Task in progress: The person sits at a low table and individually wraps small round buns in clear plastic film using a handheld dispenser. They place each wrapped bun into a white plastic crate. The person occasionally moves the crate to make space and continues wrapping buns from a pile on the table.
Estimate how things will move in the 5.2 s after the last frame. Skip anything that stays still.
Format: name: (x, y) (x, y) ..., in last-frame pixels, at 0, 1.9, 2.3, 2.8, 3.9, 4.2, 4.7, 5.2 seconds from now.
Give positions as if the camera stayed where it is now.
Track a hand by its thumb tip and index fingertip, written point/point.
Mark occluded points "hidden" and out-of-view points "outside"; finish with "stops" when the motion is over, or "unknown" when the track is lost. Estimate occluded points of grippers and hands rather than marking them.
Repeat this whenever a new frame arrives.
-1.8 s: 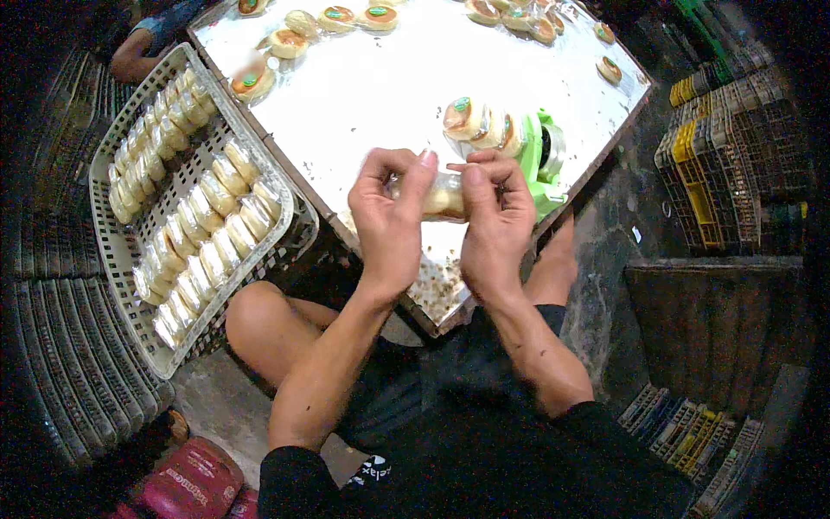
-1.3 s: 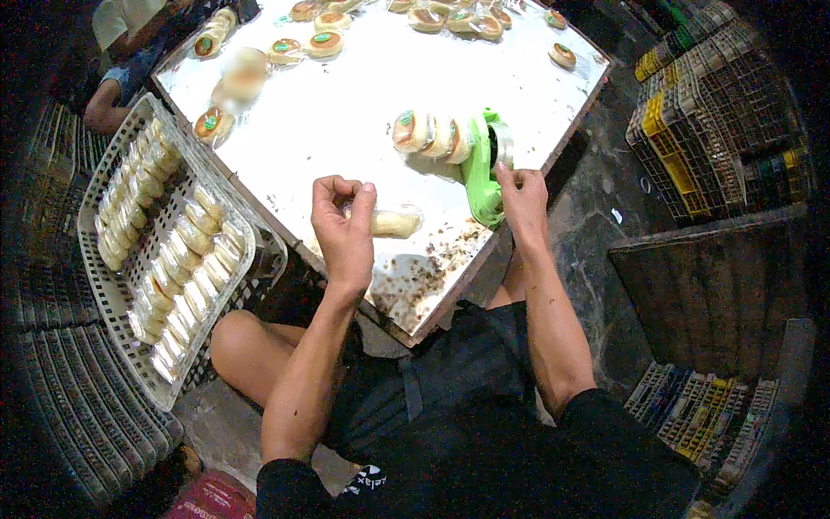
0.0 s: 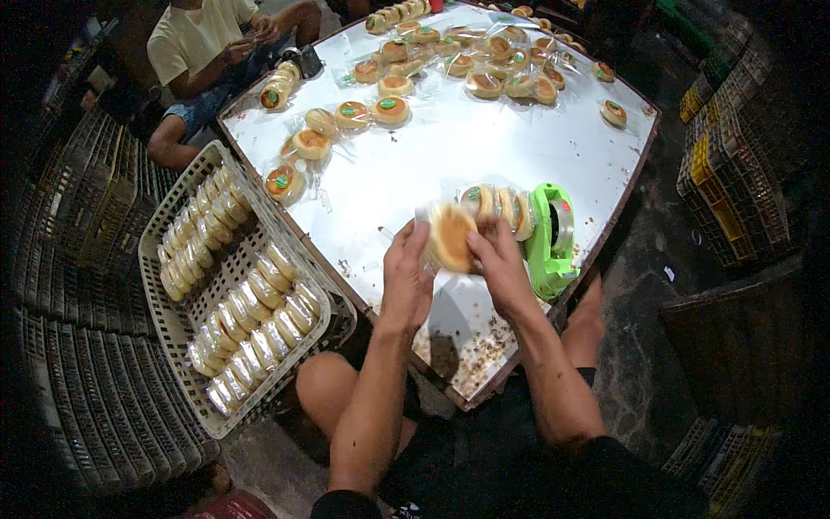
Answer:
round bun in clear wrapper: (451, 237) (450, 203) stops
round bun in clear wrapper: (392, 110) (362, 143) (470, 270) (463, 348) (449, 349) (451, 342) (467, 329) (466, 310)
left hand: (427, 227)/(423, 219) (324, 227)/(345, 234) (412, 242)/(417, 254) (415, 291)/(427, 294) (446, 297)/(415, 254) (458, 306)/(409, 252) (463, 304)/(453, 296) (444, 281)/(425, 272)
right hand: (460, 243)/(461, 231) (381, 138)/(379, 120) (474, 248)/(501, 216) (542, 282)/(526, 281) (462, 314)/(455, 287) (471, 313)/(468, 289) (489, 299)/(493, 297) (567, 267)/(575, 263)

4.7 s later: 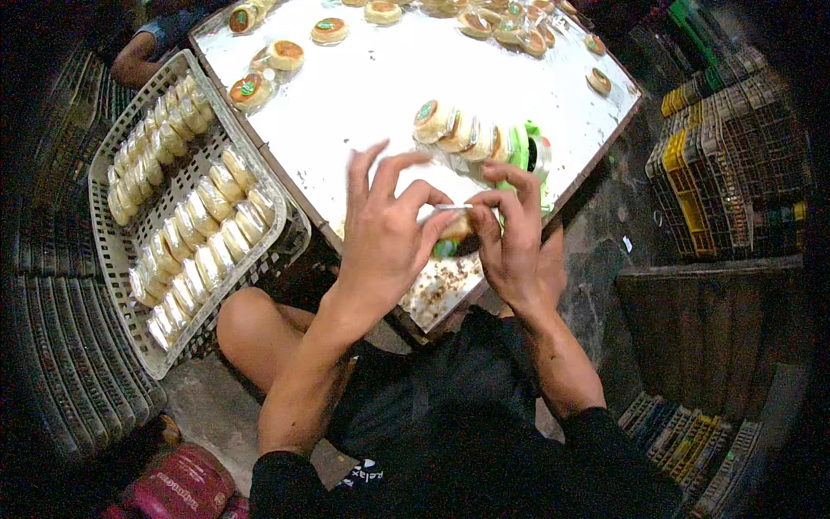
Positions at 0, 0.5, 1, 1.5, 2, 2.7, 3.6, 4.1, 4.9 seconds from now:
round bun in clear wrapper: (450, 235) (442, 221) (443, 210) (434, 233) (420, 113) hidden hidden hidden hidden
row of wrapped buns: (466, 134) (466, 134) (466, 134) (466, 134) (461, 129) (192, 57) (191, 160) stops
round bun in clear wrapper: hidden hidden hidden hidden hidden hidden (316, 50) (379, 126) (485, 148)
left hand: (449, 205)/(437, 195) (423, 186)/(404, 175) (424, 172)/(406, 167) (423, 162)/(404, 157) (443, 129)/(429, 72) (194, 96)/(185, 42) (188, 156)/(164, 161) (380, 140)/(335, 106) (456, 128)/(443, 138)
right hand: (473, 209)/(478, 205) (543, 203)/(550, 203) (511, 226)/(504, 240) (448, 196)/(437, 179) (487, 148)/(491, 104) (219, 70)/(195, 33) (332, 55)/(348, 44) (385, 155)/(416, 111) (502, 135)/(509, 123)

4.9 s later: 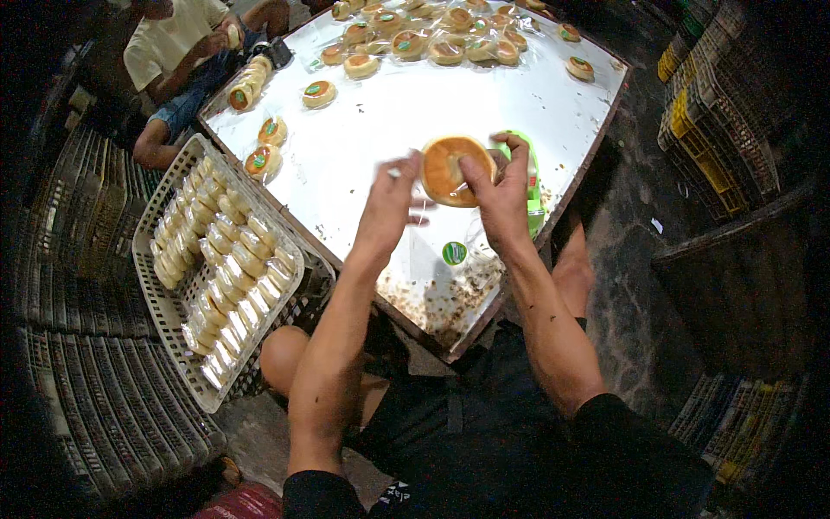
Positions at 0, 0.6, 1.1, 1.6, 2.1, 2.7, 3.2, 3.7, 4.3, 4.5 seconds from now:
round bun in clear wrapper: (456, 171) (402, 184) (365, 238) (395, 259) (396, 242) (385, 260) (391, 221) (435, 250) stops
left hand: (418, 163)/(419, 172) (353, 167)/(364, 168) (316, 181)/(316, 186) (401, 219)/(336, 189) (381, 213)/(383, 211) (375, 212)/(323, 180) (369, 214)/(362, 215) (407, 216)/(388, 208) (415, 217)/(401, 213) (420, 216)/(404, 213)
right hand: (464, 156)/(475, 141) (440, 166)/(442, 158) (431, 162)/(427, 158) (451, 188)/(445, 179) (398, 236)/(403, 201) (401, 223)/(394, 205) (401, 207)/(408, 216) (536, 200)/(543, 209) (492, 215)/(481, 218) (503, 255)/(493, 254)

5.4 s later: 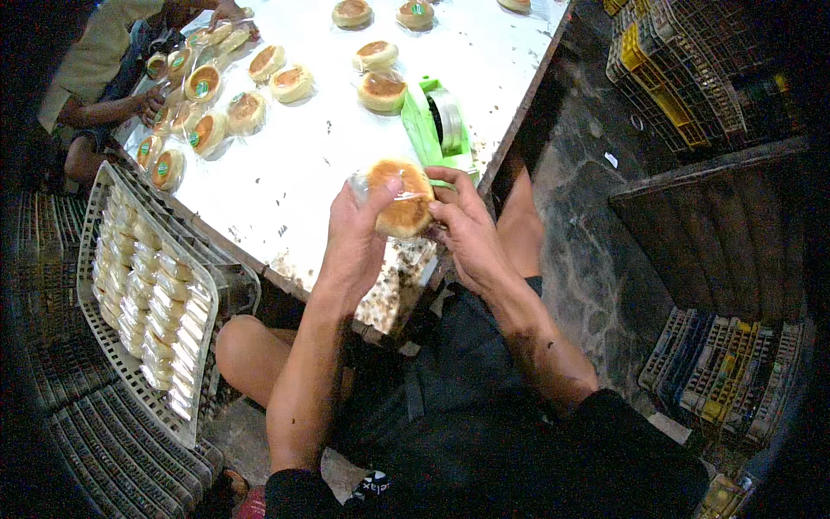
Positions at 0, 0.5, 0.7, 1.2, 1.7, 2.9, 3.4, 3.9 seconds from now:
round bun in clear wrapper: (398, 197) (388, 168) stops
round bun in clear wrapper: (376, 56) (368, 54) (310, 102) (317, 276) (346, 310) (292, 293) (312, 260) (338, 263)
left hand: (395, 180)/(386, 165) (323, 136)/(305, 138) (326, 177)/(255, 141) (297, 208)/(297, 201) (326, 204)/(333, 216) (309, 238)/(244, 199) (308, 226)/(303, 229) (295, 218)/(278, 219)
right hand: (429, 206)/(422, 187) (381, 43)/(390, 64) (314, 80)/(335, 88) (365, 204)/(366, 196) (419, 190)/(411, 183) (332, 238)/(321, 225) (345, 224)/(358, 216) (456, 155)/(470, 156)

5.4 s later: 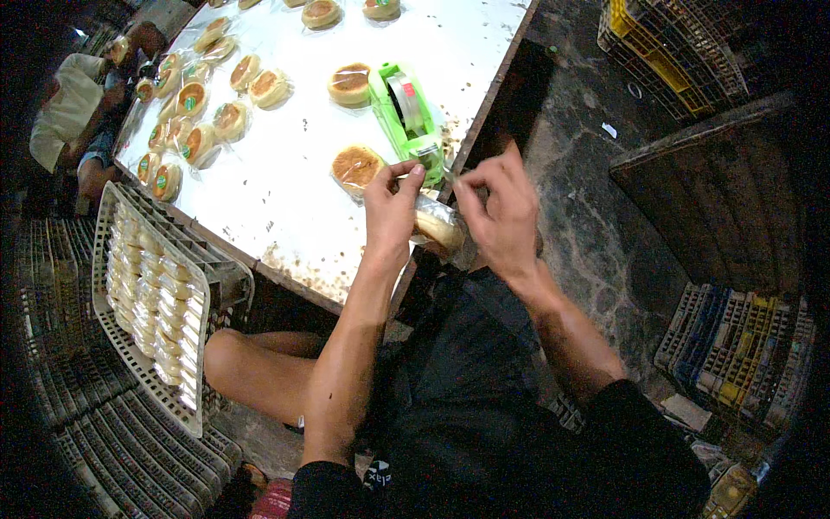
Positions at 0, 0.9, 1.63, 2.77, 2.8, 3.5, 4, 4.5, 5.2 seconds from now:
round bun in clear wrapper: (437, 226) (453, 270) (360, 273) (296, 216) (297, 216) (311, 217) (413, 215) (467, 240) (317, 210)
left hand: (425, 167)/(423, 170) (456, 212)/(459, 200) (358, 203)/(360, 199) (277, 179)/(274, 166) (278, 179)/(277, 167) (287, 184)/(288, 179) (395, 176)/(381, 156) (442, 208)/(430, 194) (296, 200)/(296, 186)
right hand: (460, 188)/(465, 183) (472, 215)/(472, 218) (451, 163)/(469, 172) (432, 130)/(452, 124) (434, 130)/(453, 133) (369, 160)/(361, 163) (433, 186)/(424, 182) (439, 165)/(444, 171) (355, 205)/(344, 179)

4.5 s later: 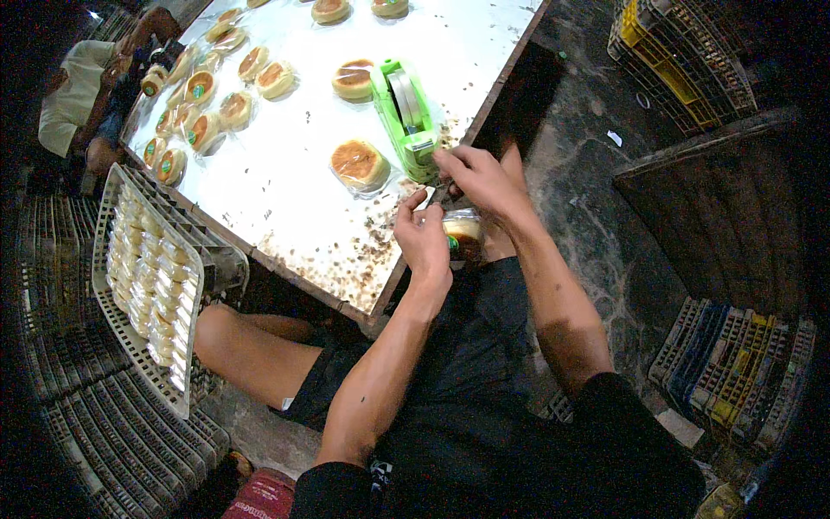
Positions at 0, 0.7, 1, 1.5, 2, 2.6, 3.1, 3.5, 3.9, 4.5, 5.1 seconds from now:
round bun in clear wrapper: (359, 165) (359, 165) (372, 123) stops
round bun in clear wrapper: (460, 237) (312, 199) (272, 172) (361, 121) (340, 138) stops
round bun in clear wrapper: (354, 79) (354, 79) (354, 79) (354, 79) (284, 99) (302, 211) (306, 220) (286, 221) (308, 220) (291, 223) (297, 260)
left hand: (437, 204)/(427, 190) (292, 189)/(294, 176) (283, 158)/(269, 154) (357, 134)/(353, 115) (246, 149)/(258, 151) (236, 184)/(253, 184) (268, 186)/(267, 179) (242, 188)/(242, 180) (274, 186)/(272, 168) (228, 194)/(241, 186) (234, 187)/(252, 201)
right hand: (436, 161)/(442, 169) (350, 197)/(341, 171) (352, 146)/(347, 126) (369, 62)/(364, 45) (290, 76)/(312, 56) (330, 138)/(329, 142) (315, 145)/(313, 135) (282, 205)/(276, 175) (295, 146)/(301, 120) (325, 138)/(328, 136) (307, 152)/(302, 150)

